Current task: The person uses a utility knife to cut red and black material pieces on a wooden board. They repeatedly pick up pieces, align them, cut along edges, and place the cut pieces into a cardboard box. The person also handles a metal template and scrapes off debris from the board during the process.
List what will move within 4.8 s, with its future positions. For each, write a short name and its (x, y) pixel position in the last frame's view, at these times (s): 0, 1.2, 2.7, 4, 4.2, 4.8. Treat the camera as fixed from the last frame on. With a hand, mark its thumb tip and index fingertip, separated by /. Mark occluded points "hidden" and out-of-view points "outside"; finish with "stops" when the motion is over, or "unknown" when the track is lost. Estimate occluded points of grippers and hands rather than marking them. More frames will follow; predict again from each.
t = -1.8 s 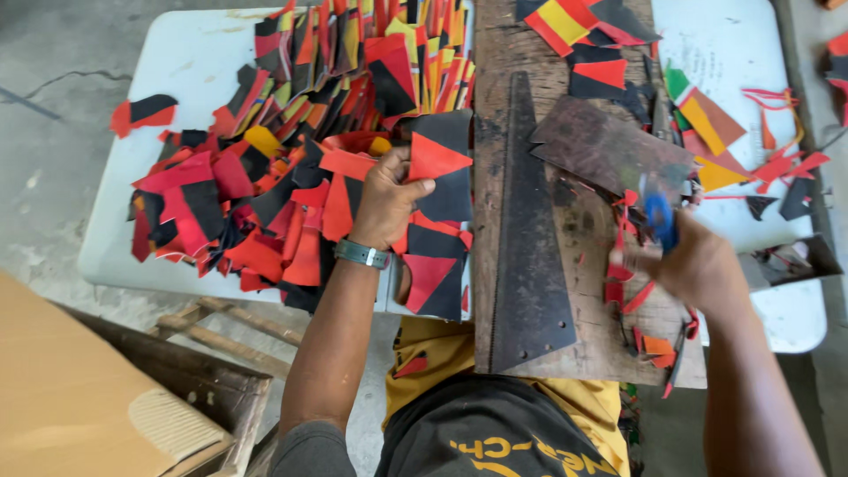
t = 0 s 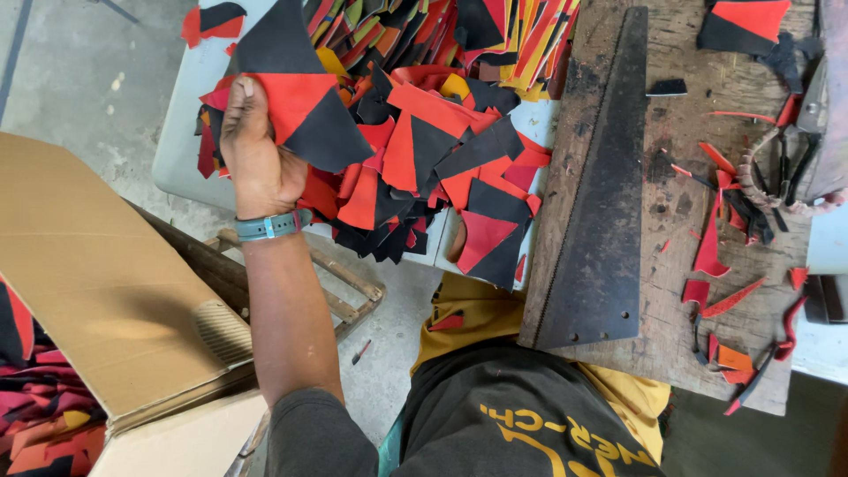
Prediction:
red and black leather piece: (294, 93) (559, 115) (529, 238) (620, 154) stops
blue utility knife: hidden (677, 134) (657, 319) (719, 375) (642, 337) (686, 353)
rectangular metal template: (832, 133) (593, 179) (753, 213) stops
dark handsaw blade: (603, 199) (603, 199) (603, 199) (678, 247) (589, 227) (570, 220)
left hand: (249, 86)/(259, 68) (510, 139)/(522, 135) (527, 241)/(536, 218) (576, 99)/(548, 103) (598, 141)/(595, 83) (591, 168)/(595, 111)
right hand: (780, 127)/(792, 115) (646, 170)/(656, 158) (618, 312)/(626, 317) (695, 384)/(700, 377) (615, 340)/(617, 345) (680, 333)/(664, 316)

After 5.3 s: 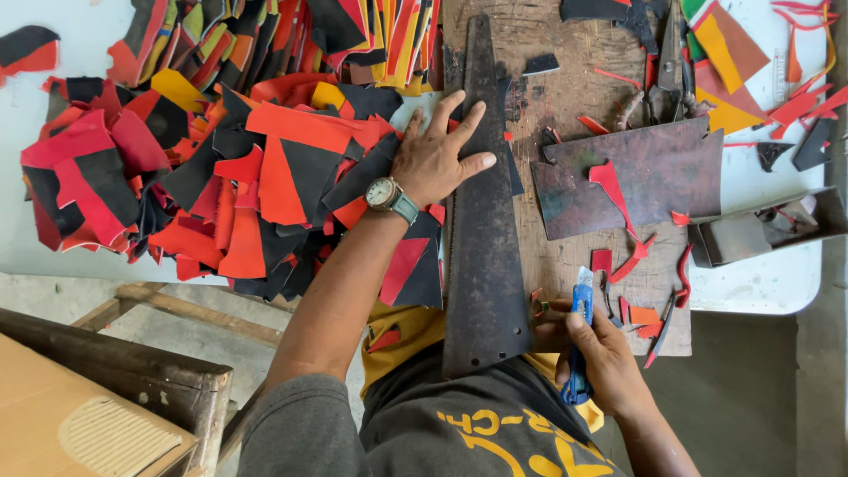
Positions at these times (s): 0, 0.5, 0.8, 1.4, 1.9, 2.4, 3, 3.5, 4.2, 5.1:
blue utility knife: (579, 337) (602, 296) (581, 194) (552, 139) (552, 178) (549, 252) (560, 143) (549, 149) (553, 258) (550, 137)
left hand: (493, 159)/(481, 103) (497, 161)/(485, 101) (497, 180)/(486, 95) (502, 188)/(494, 86) (503, 188)/(494, 86) (504, 185)/(495, 82) (497, 192)/(492, 82) stops
right hand: (574, 314)/(555, 303) (596, 274)/(585, 260) (571, 154)/(578, 169) (524, 97)/(548, 103) (519, 140)/(545, 148) (525, 218)/(548, 220) (534, 103)/(557, 110) (518, 115)/(544, 122) (527, 223)/(549, 224) (518, 97)/(543, 101)

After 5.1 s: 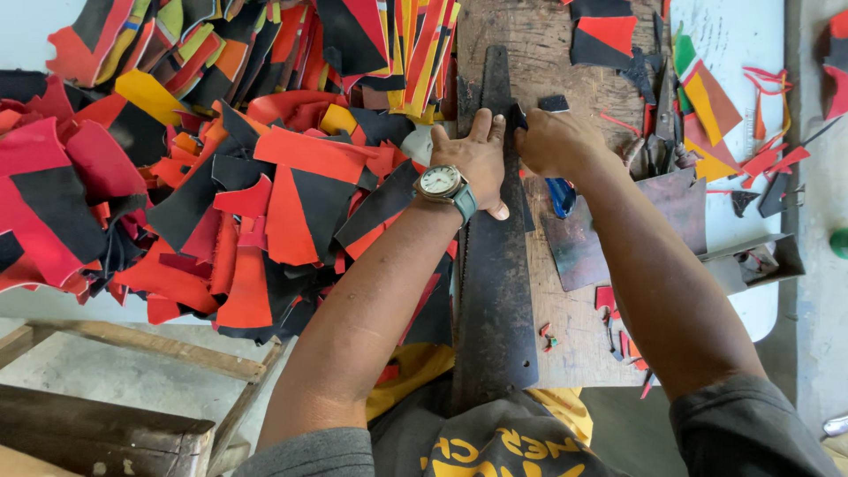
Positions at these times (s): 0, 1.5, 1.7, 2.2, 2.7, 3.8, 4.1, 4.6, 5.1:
red and black leather piece: (522, 176) (522, 176) (522, 176) (522, 176) (522, 176) (525, 177) (535, 217) (486, 224) (513, 182)
blue utility knife: (549, 172) (549, 161) (550, 182) (555, 269) (609, 288) (637, 270) stops
dark handsaw blade: (496, 241) (495, 241) (495, 243) (495, 238) (482, 247) (474, 287) stops
left hand: (499, 225)/(495, 113) (495, 214)/(494, 111) (497, 216)/(496, 113) (494, 214)/(493, 110) (478, 212)/(503, 146) (529, 141)/(523, 113) (537, 195)/(527, 166) (483, 209)/(486, 209) (480, 154)/(482, 164)
right hand: (517, 130)/(538, 134) (520, 122)/(538, 127) (519, 147)/(535, 154) (522, 223)/(539, 227) (584, 245)/(602, 248) (570, 202)/(571, 172) (556, 175)/(543, 167) (613, 236)/(619, 224) (711, 87)/(755, 57)

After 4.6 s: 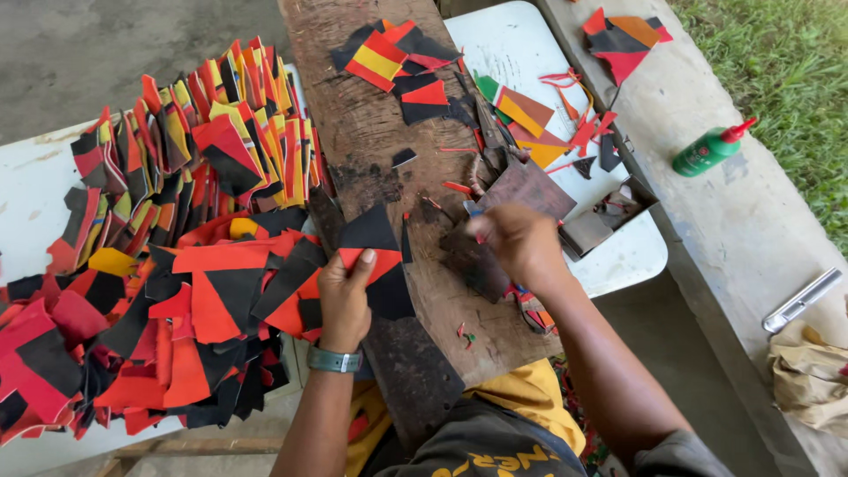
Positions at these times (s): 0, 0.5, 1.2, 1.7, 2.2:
red and black leather piece: (372, 262) (382, 227) (385, 212) (382, 238) (376, 243)
green, yellow and brown leather piece: (514, 106) (514, 106) (458, 189) (433, 224) (426, 226)
left hand: (372, 253)/(375, 253) (354, 215)/(358, 221) (359, 208)/(363, 201) (342, 221)/(374, 207) (332, 224)/(371, 213)
right hand: (467, 233)/(473, 222) (517, 103)/(537, 73) (479, 189)/(471, 166) (450, 230)/(437, 198) (444, 234)/(431, 202)

